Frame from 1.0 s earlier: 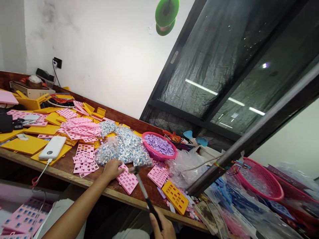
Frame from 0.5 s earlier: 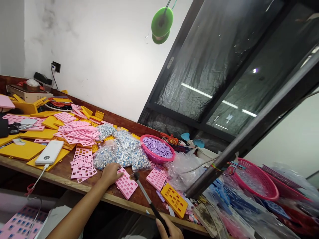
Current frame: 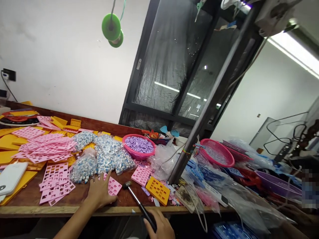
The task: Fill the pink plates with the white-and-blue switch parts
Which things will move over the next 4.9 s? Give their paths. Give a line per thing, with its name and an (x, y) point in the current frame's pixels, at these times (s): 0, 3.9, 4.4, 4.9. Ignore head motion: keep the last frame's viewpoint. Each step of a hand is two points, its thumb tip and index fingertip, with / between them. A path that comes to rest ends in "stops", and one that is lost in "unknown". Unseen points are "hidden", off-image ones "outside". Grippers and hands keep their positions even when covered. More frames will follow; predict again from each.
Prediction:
pink grid plate with square holes: (55, 175) hidden hidden (60, 203)
pink base tray: hidden hidden outside (121, 222)

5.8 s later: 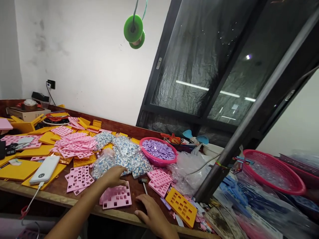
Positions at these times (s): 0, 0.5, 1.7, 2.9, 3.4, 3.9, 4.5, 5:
hammer with black grip: (146, 191) (146, 191) (146, 191) (146, 191) (146, 191) (146, 191) (146, 191) (158, 208)
pink grid plate with square holes: (117, 196) (118, 198) (116, 190) (117, 189) (117, 190) (115, 190) (116, 192) (123, 195)
pink base tray: (107, 196) (118, 193) (116, 193) (117, 192) (117, 192) (115, 192) (117, 196) (123, 199)
left hand: (126, 188)/(127, 173) (108, 212)/(114, 183) (106, 206)/(108, 182) (110, 204)/(109, 183) (110, 206)/(109, 183) (110, 205)/(109, 183) (106, 199)/(111, 184) (119, 201)/(118, 185)
right hand: (139, 214)/(136, 202) (126, 215)/(121, 183) (122, 202)/(119, 178) (120, 204)/(119, 178) (121, 204)/(119, 179) (113, 199)/(114, 181) (157, 217)/(161, 209) (173, 228)/(171, 217)

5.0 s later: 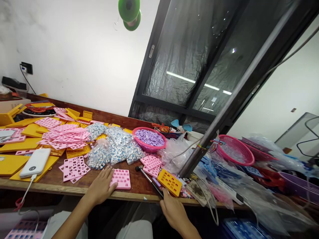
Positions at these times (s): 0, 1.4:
hammer with black grip: (152, 183) (149, 204)
right hand: (163, 197)/(161, 190) (161, 217)/(161, 224)

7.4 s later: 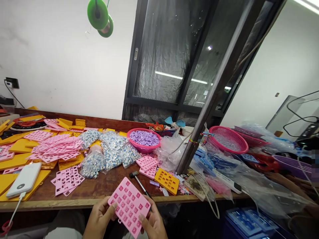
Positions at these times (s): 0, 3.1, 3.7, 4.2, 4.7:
pink grid plate with square holes: (67, 179) hidden hidden (71, 197) (79, 187)
pink base tray: hidden hidden outside (129, 199) (114, 180)

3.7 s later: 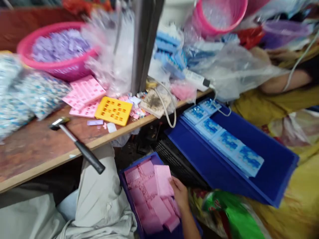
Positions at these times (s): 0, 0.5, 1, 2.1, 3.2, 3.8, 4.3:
pink base tray: (163, 181) (31, 173) (14, 152) (8, 152) (24, 148) (20, 151) (24, 155)
right hand: (169, 178)/(168, 177) outside (61, 169)/(50, 145) (12, 172)/outside (25, 161)/(8, 134) (6, 169)/(6, 139) (32, 153)/(40, 128)

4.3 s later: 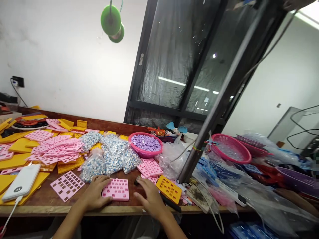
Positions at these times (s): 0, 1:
hammer with black grip: (165, 199) (153, 191)
pink grid plate with square holes: (116, 189) (124, 190)
pink base tray: (117, 191) (124, 193)
left hand: (112, 197)/(113, 180) (124, 193)/(121, 180)
right hand: (136, 193)/(138, 180) (159, 199)/(160, 204)

